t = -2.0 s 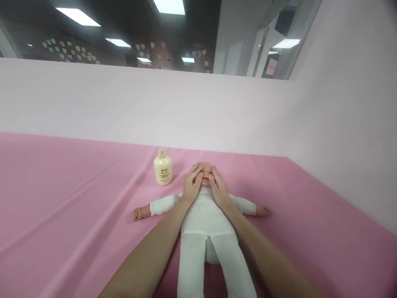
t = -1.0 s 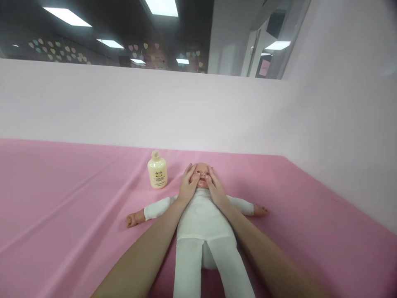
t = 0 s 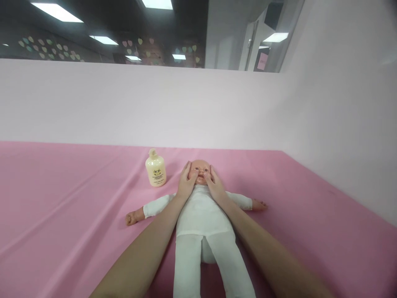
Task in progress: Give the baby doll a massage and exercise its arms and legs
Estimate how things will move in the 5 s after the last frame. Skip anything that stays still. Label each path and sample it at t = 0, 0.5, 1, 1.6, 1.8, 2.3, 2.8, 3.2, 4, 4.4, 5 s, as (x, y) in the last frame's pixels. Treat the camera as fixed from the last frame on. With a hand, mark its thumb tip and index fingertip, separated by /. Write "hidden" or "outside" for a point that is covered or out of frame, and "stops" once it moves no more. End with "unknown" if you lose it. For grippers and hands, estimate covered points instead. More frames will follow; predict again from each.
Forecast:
left hand: (196, 171)/(192, 161) (197, 171)/(195, 161) (196, 171)/(195, 161) (196, 171)/(196, 162) (196, 171)/(193, 161) (196, 171)/(196, 162) (196, 171)/(195, 161) (197, 171)/(193, 161) (196, 171)/(198, 163) (196, 171)/(197, 162) (188, 167)/(192, 162)

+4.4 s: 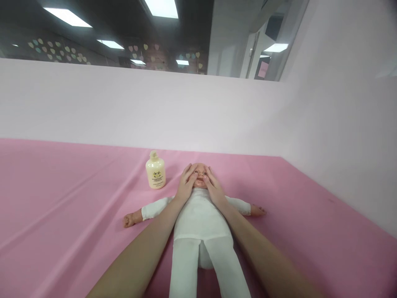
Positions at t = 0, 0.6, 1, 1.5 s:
left hand: (196, 174)/(197, 165) (188, 170)/(191, 165) (197, 175)/(192, 165) (197, 175)/(191, 165)

